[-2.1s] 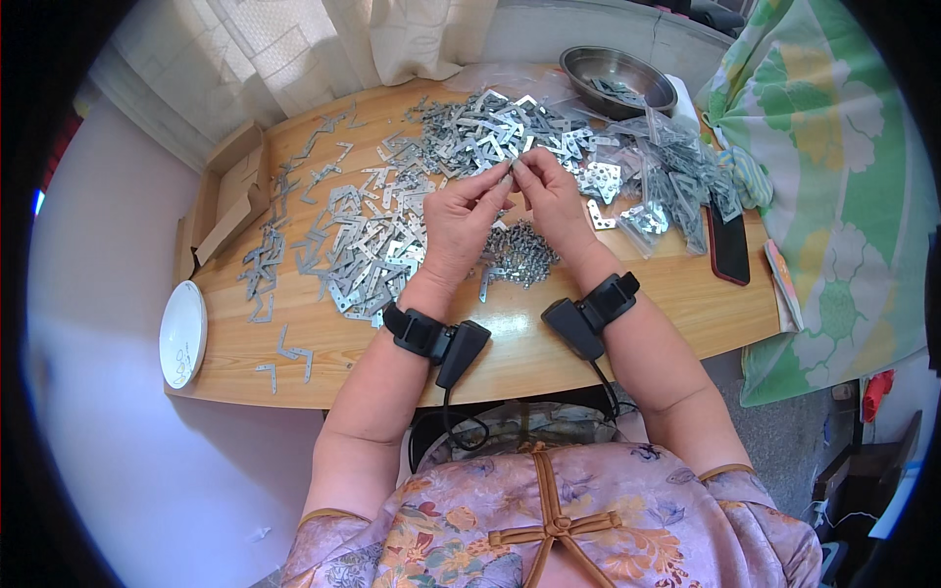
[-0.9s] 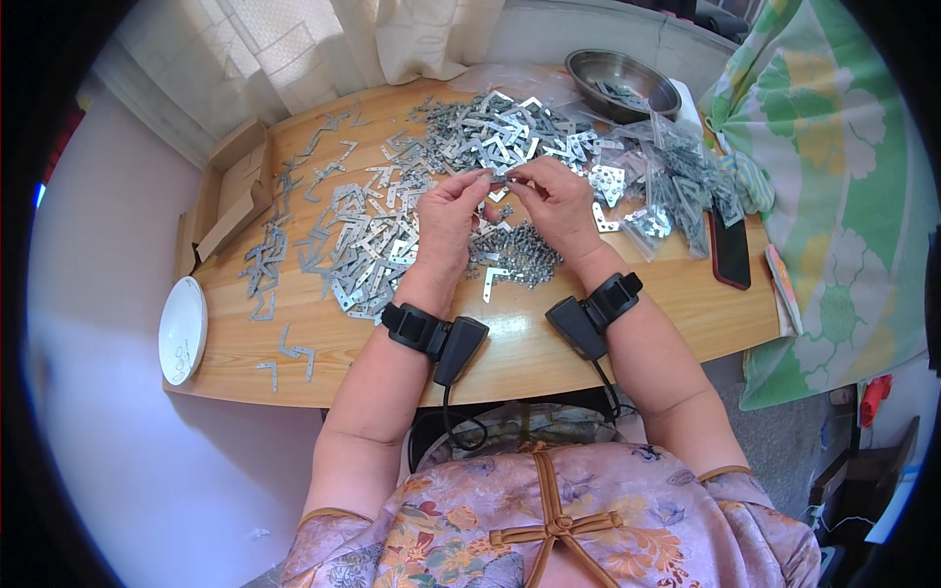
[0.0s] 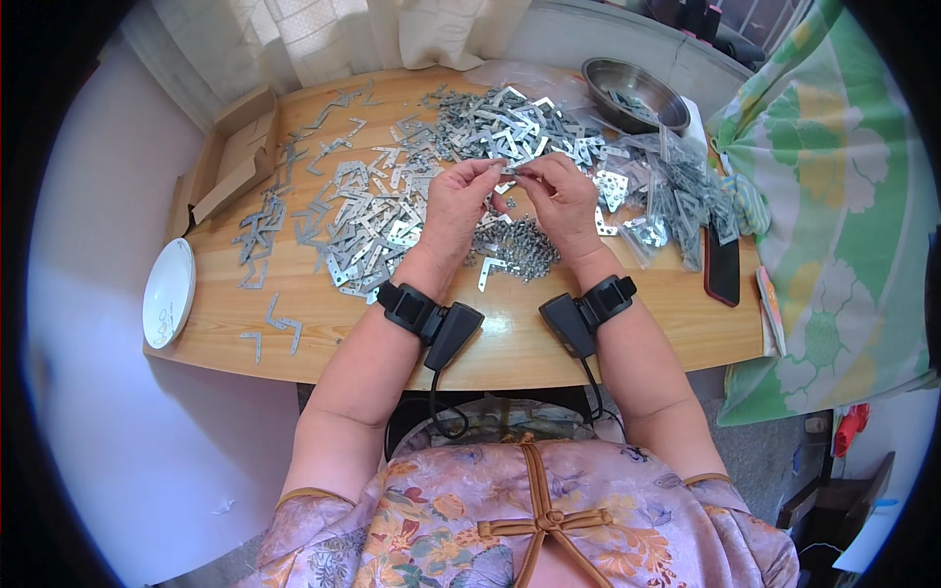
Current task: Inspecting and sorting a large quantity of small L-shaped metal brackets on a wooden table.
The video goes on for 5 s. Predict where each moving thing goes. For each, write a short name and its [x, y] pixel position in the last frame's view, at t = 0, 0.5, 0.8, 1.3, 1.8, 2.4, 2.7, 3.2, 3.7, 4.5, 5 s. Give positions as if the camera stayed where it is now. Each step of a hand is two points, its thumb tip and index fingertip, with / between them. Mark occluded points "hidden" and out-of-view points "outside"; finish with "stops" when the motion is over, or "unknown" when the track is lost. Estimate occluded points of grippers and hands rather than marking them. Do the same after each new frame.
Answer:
silver L-shaped metal bracket: [509, 169] [508, 169] [508, 169] [510, 169] [509, 170] [492, 168] [482, 173] [479, 176] [480, 174] [493, 172] [497, 175]
small metal screw: hidden hidden hidden hidden hidden hidden hidden hidden [506, 213] [514, 176] [511, 176]
left hand: [498, 169]/[507, 161] [497, 170]/[506, 167] [497, 168]/[506, 164] [498, 170]/[506, 162] [499, 170]/[505, 163] [481, 163]/[487, 160] [476, 162]/[481, 161] [478, 162]/[482, 163] [478, 160]/[486, 167] [479, 168]/[481, 168] [484, 170]/[484, 169]
right hand: [522, 179]/[528, 174] [522, 178]/[527, 170] [521, 179]/[528, 163] [524, 177]/[528, 168] [525, 176]/[528, 170] [512, 188]/[518, 181] [502, 216]/[505, 209] [503, 218]/[509, 211] [507, 217]/[513, 209] [516, 187]/[518, 180] [519, 182]/[519, 173]

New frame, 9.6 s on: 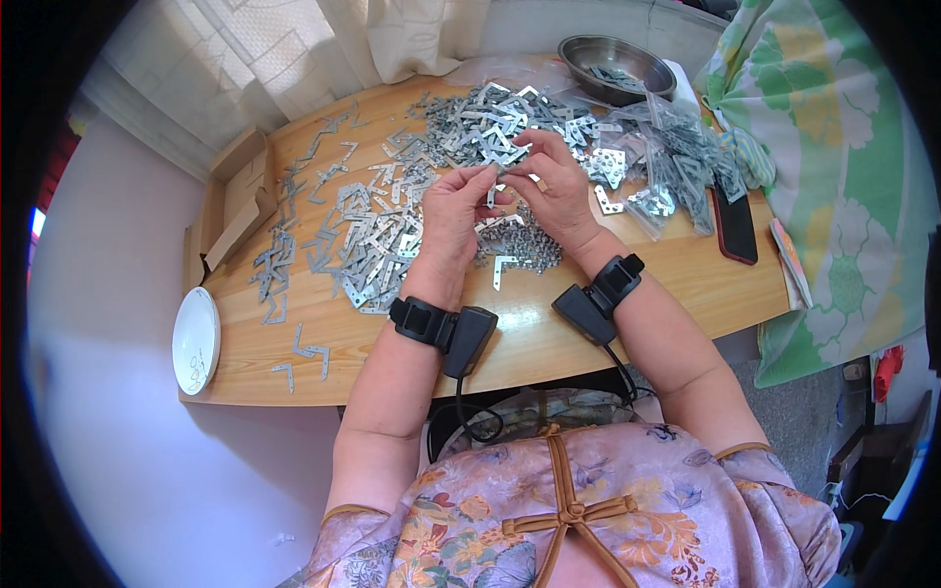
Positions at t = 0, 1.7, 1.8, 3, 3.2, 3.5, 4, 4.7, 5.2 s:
silver L-shaped metal bracket: [496, 176] [511, 161] [509, 161] [471, 173] [472, 175] [480, 175] [490, 176] stops
small metal screw: hidden hidden hidden hidden [515, 214] [511, 198] [502, 175] stops
left hand: [491, 169]/[494, 169] [506, 171]/[506, 161] [505, 171]/[505, 160] [468, 166]/[465, 157] [468, 169]/[469, 162] [471, 164]/[471, 162] [472, 167]/[474, 168] [488, 175]/[490, 166] [486, 177]/[493, 167]
right hand: [510, 177]/[518, 172] [516, 162]/[526, 156] [514, 164]/[525, 158] [521, 202]/[522, 198] [523, 213]/[524, 211] [520, 198]/[520, 192] [512, 180]/[509, 174] [517, 173]/[517, 168] [516, 179]/[516, 169]

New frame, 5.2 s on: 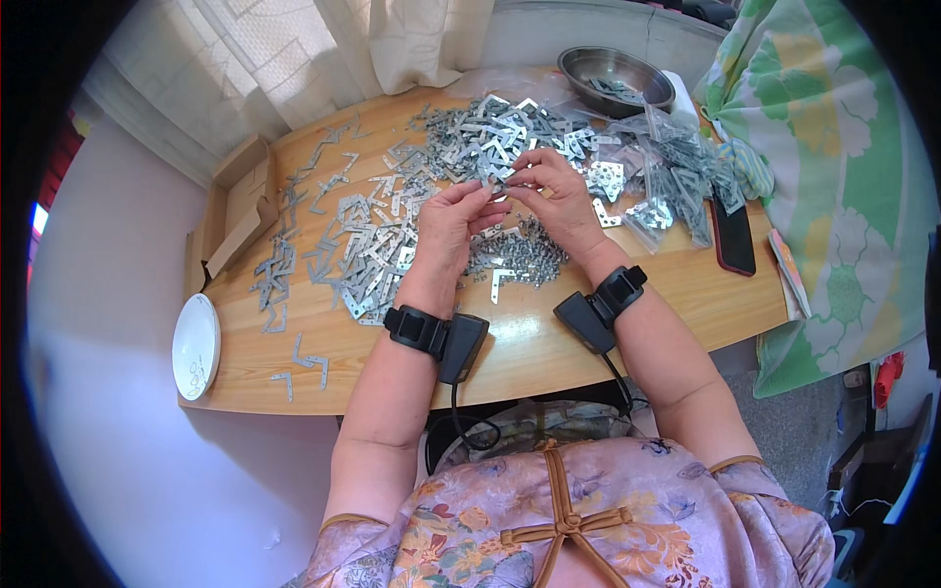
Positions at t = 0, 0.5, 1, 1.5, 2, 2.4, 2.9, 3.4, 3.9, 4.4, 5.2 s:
silver L-shaped metal bracket: [496, 187] [496, 187] [497, 187] [498, 186] [497, 188] [494, 185] [499, 179] [513, 176] [502, 180] [489, 183] [493, 186]
small metal screw: hidden hidden hidden hidden hidden hidden hidden hidden hidden [511, 212] [512, 181]
left hand: [485, 190]/[492, 180] [487, 187]/[491, 182] [490, 187]/[495, 184] [493, 188]/[497, 185] [492, 189]/[495, 184] [488, 186]/[489, 180] [495, 184]/[498, 177] [510, 191]/[508, 176] [492, 184]/[493, 179] [478, 179]/[479, 180] [478, 181]/[481, 181]
right hand: [515, 192]/[515, 182] [511, 195]/[511, 184] [512, 197]/[512, 188] [508, 199]/[514, 188] [507, 199]/[515, 189] [509, 194]/[513, 186] [512, 187]/[522, 181] [518, 173]/[522, 175] [517, 176]/[517, 182] [521, 213]/[527, 209] [518, 187]/[517, 186]

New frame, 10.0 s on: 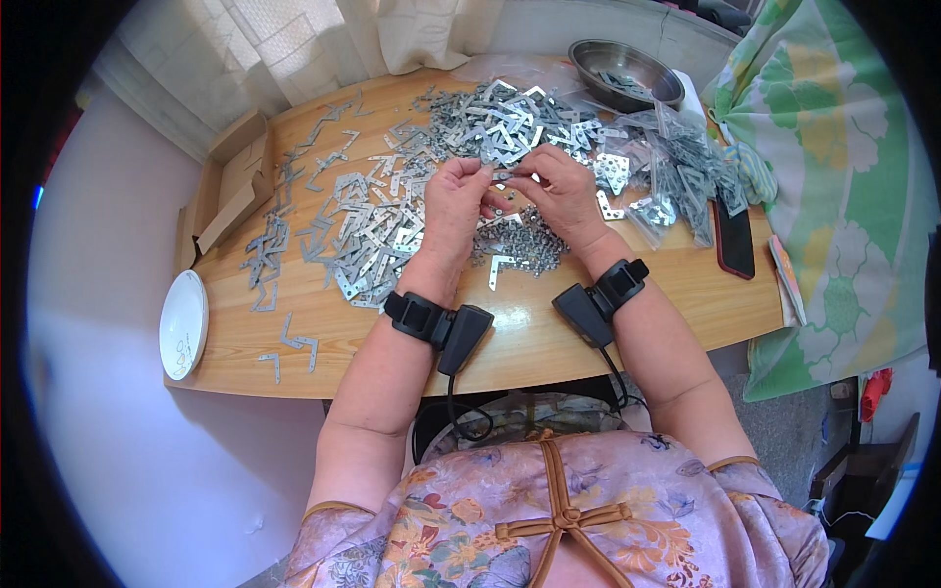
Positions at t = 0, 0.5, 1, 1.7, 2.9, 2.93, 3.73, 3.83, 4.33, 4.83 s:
silver L-shaped metal bracket: [501, 175] [502, 169] [509, 161] [504, 168] [516, 166] [518, 165] [542, 149] hidden hidden hidden
left hand: [491, 166]/[487, 165] [491, 164]/[489, 164] [502, 165]/[501, 166] [497, 165]/[494, 167] [505, 171]/[504, 169] [506, 174]/[504, 172] [443, 208]/[437, 190] [439, 215]/[435, 193] [436, 215]/[434, 194] [435, 199]/[439, 181]
right hand: [515, 181]/[521, 174] [516, 175]/[524, 174] [523, 163]/[532, 162] [516, 174]/[522, 171] [534, 155]/[530, 162] [537, 154]/[532, 162] [533, 166]/[530, 171] [529, 173]/[528, 176] [525, 183]/[527, 185] [524, 184]/[526, 185]

